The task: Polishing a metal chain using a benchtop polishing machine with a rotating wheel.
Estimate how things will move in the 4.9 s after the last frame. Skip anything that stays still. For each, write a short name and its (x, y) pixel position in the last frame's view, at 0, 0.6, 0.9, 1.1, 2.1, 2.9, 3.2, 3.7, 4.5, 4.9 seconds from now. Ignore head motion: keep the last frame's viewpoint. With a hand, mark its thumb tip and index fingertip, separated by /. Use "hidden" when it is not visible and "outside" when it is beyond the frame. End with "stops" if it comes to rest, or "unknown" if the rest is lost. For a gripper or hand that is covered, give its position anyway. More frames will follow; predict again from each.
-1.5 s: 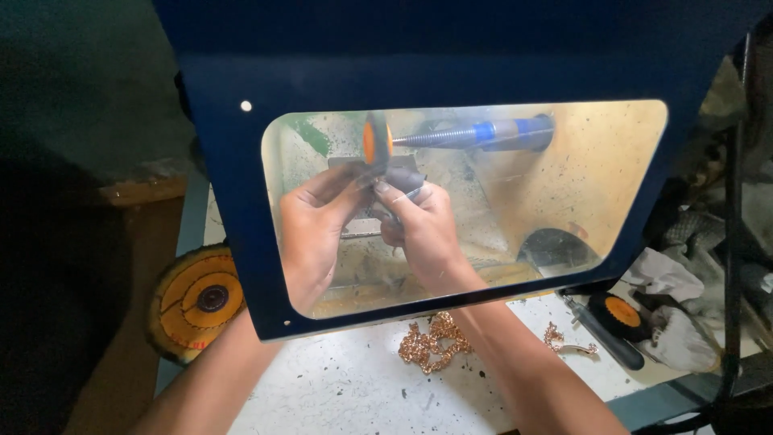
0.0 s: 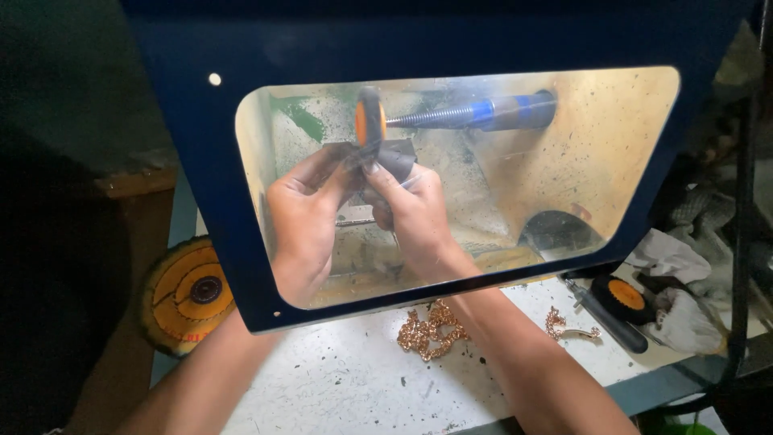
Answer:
right hand: (364, 159)/(365, 185) (375, 175)/(362, 182) (369, 169)/(356, 176) (372, 170)/(352, 171) (369, 168)/(358, 189) (368, 168)/(348, 179) (369, 170)/(351, 166) (369, 173)/(350, 171) (369, 173)/(349, 180) (365, 184)/(351, 167)

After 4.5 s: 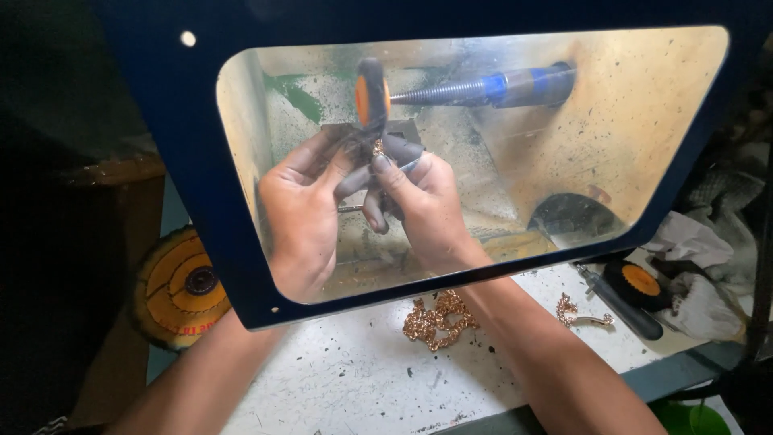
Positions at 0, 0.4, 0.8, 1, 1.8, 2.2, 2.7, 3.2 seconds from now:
left hand: (361, 142)/(352, 121) (360, 141)/(352, 121) (357, 141)/(348, 122) (355, 139)/(351, 123) (364, 139)/(353, 117) (357, 139)/(347, 118) (356, 138)/(345, 120) (318, 131)/(379, 147)
right hand: (372, 154)/(351, 162) (368, 167)/(352, 148) (370, 159)/(349, 144) (369, 169)/(353, 145) (367, 159)/(341, 154) (373, 156)/(350, 149) (371, 155)/(347, 156) (378, 177)/(348, 162)

